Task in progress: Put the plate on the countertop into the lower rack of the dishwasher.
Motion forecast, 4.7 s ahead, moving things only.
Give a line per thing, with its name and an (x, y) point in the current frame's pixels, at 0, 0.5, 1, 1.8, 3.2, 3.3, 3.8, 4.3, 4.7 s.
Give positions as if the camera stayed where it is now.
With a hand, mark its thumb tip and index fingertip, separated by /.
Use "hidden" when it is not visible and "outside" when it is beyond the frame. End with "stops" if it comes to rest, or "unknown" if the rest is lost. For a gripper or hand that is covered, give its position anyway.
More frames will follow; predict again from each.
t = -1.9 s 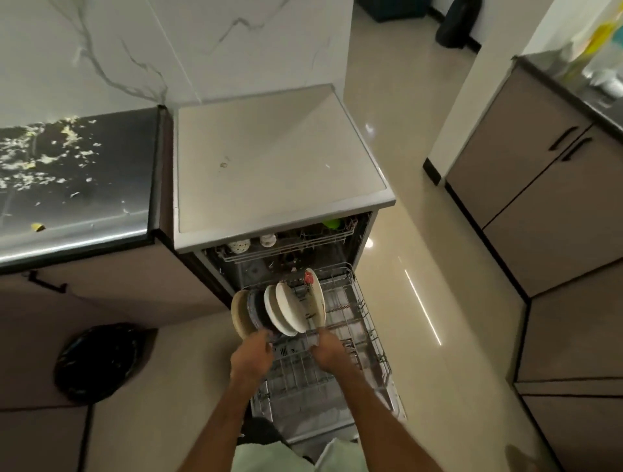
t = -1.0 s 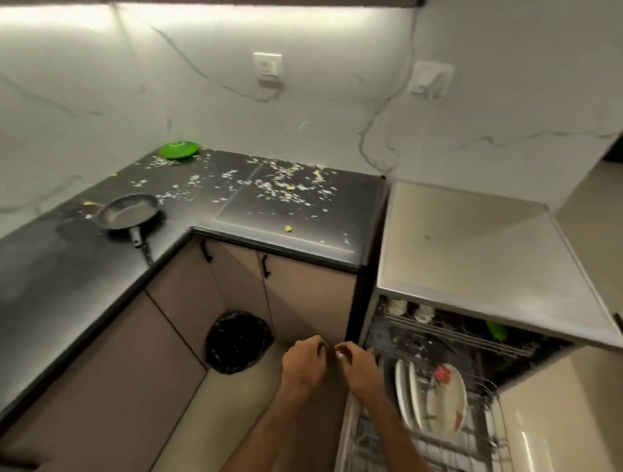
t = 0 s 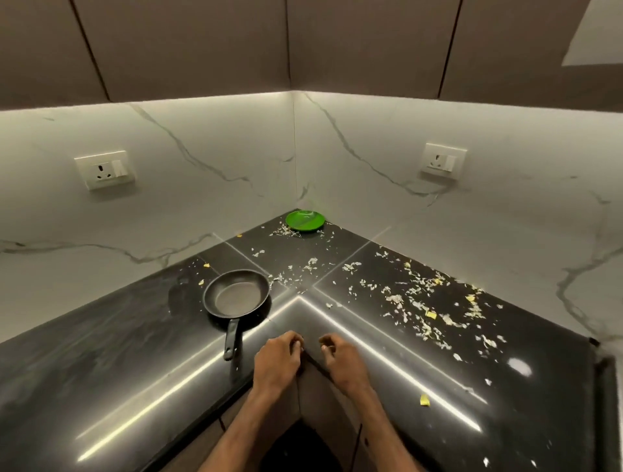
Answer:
green plastic plate: (305, 221) (305, 221) (305, 221) (305, 221) (355, 239) (361, 245) (430, 313) outside outside
left hand: (298, 340)/(300, 341) (317, 299)/(314, 289) (323, 268)/(314, 247) (321, 250)/(314, 241) (342, 236)/(341, 233) (351, 236)/(347, 234) (421, 291)/(423, 284) outside outside
right hand: (324, 348)/(320, 341) (341, 305)/(336, 302) (335, 255)/(331, 254) (317, 226)/(321, 221) (375, 249)/(373, 248) (381, 259)/(378, 260) (455, 319)/(457, 323) outside outside

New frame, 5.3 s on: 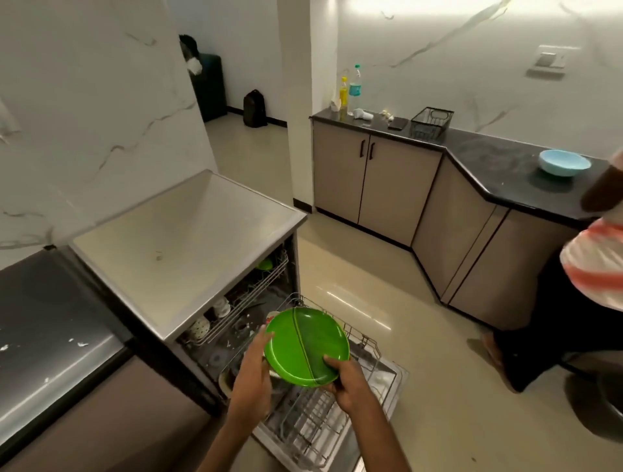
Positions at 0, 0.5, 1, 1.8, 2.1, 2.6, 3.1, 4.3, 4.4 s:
green plastic plate: (307, 346) (364, 300) (391, 315) (390, 291) (363, 290) (329, 293) (302, 305) (295, 315) (293, 316)
left hand: (268, 360)/(278, 332) (342, 318)/(329, 299) (366, 320)/(350, 313) (344, 275)/(332, 251) (302, 260)/(303, 232) (313, 317)/(301, 296) (315, 349)/(303, 330) (312, 364)/(297, 341) (310, 364)/(296, 341)
right hand: (320, 366)/(322, 355) (372, 325)/(367, 314) (399, 314)/(390, 315) (400, 293)/(393, 286) (373, 293)/(369, 292) (335, 294)/(332, 293) (307, 302)/(304, 298) (299, 318)/(294, 303) (296, 322)/(291, 306)

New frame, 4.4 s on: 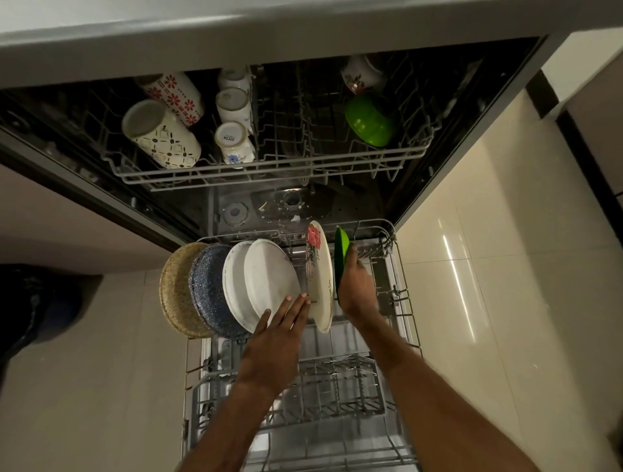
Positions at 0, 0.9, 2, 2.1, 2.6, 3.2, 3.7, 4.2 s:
green plastic plate: (342, 261) (337, 272) (350, 270) (354, 264) (362, 262) (347, 275) (352, 270) (352, 270)
left hand: (289, 366)/(304, 309) (301, 331)/(313, 286) (315, 336)/(334, 288) (319, 327)/(336, 283) (326, 326)/(335, 282) (325, 326)/(335, 283) (324, 338)/(345, 294) (307, 426)/(291, 350)
right hand: (341, 274)/(357, 241) (348, 302)/(356, 260) (352, 259)/(357, 240) (376, 256)/(380, 236) (376, 261)/(379, 234) (347, 267)/(344, 244) (346, 289)/(364, 255) (370, 368)/(365, 317)

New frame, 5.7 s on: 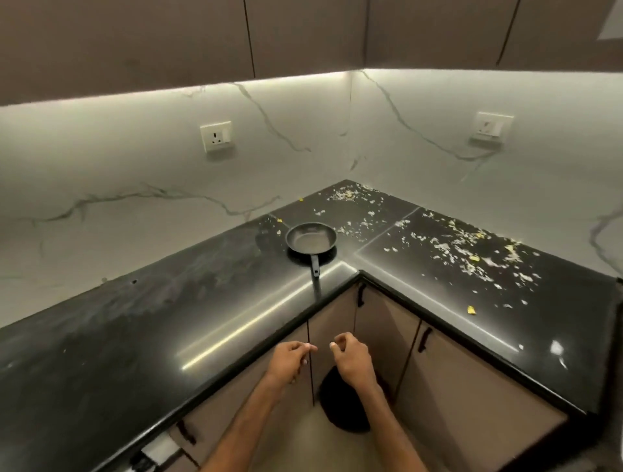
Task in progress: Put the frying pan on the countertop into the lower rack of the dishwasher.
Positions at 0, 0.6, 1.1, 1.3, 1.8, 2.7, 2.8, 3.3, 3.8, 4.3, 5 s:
teal frying pan with black handle: (311, 239) (311, 239) (312, 239) (346, 231) (470, 333) outside outside hidden outside outside outside
left hand: (307, 349)/(316, 353) (305, 267)/(308, 270) (318, 255)/(322, 262) (336, 257)/(339, 263) (408, 325)/(414, 317) outside outside outside outside outside outside
right hand: (332, 344)/(335, 341) (323, 268)/(329, 274) (318, 269)/(311, 275) (333, 271)/(330, 270) (494, 348)/(491, 356) outside unknown

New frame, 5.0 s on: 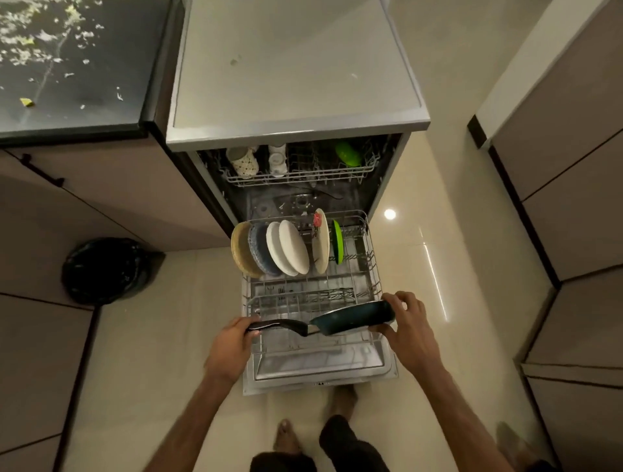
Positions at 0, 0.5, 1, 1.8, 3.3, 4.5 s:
teal frying pan with black handle: (351, 317) (333, 327) (327, 335) (325, 335) (311, 212) (311, 212)
lower wire dishwasher rack: (310, 274) (310, 274) (310, 274) (310, 274) (310, 274) (305, 240)
left hand: (253, 335)/(259, 322) (264, 339)/(266, 330) (263, 338)/(268, 329) (265, 352)/(265, 328) (270, 345)/(292, 346) (312, 271)/(296, 258)
right hand: (373, 329)/(383, 297) (345, 334)/(350, 313) (340, 337)/(343, 319) (331, 335)/(335, 307) (348, 334)/(333, 330) (318, 269)/(327, 258)

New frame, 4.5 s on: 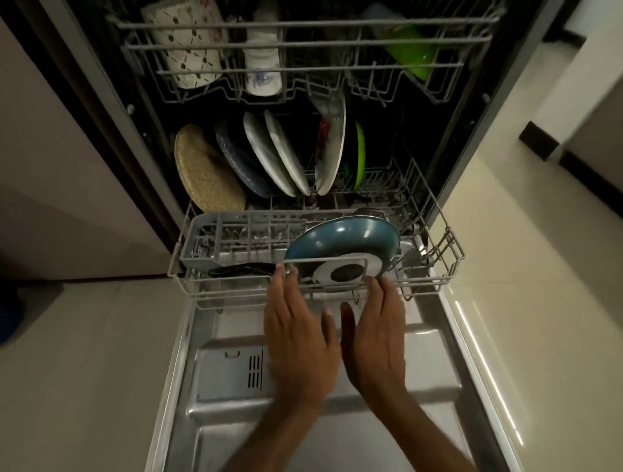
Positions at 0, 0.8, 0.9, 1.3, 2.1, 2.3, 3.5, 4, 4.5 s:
lower wire dishwasher rack: (316, 229) (306, 205) (304, 196) (303, 184) (306, 188) (306, 188) (305, 204) stops
steel dishwasher door: (326, 389) (326, 389) (326, 389) (326, 389) (326, 389) (326, 389) (326, 389) (330, 398) (332, 414)
left hand: (330, 309)/(291, 273) (307, 263)/(292, 222) (295, 249)/(289, 211) (281, 229)/(290, 188) (293, 237)/(289, 195) (294, 237)/(289, 194) outside outside outside
right hand: (345, 305)/(367, 279) (336, 250)/(359, 220) (331, 239)/(356, 207) (327, 217)/(351, 194) (335, 224)/(355, 190) (337, 224)/(354, 190) outside outside outside

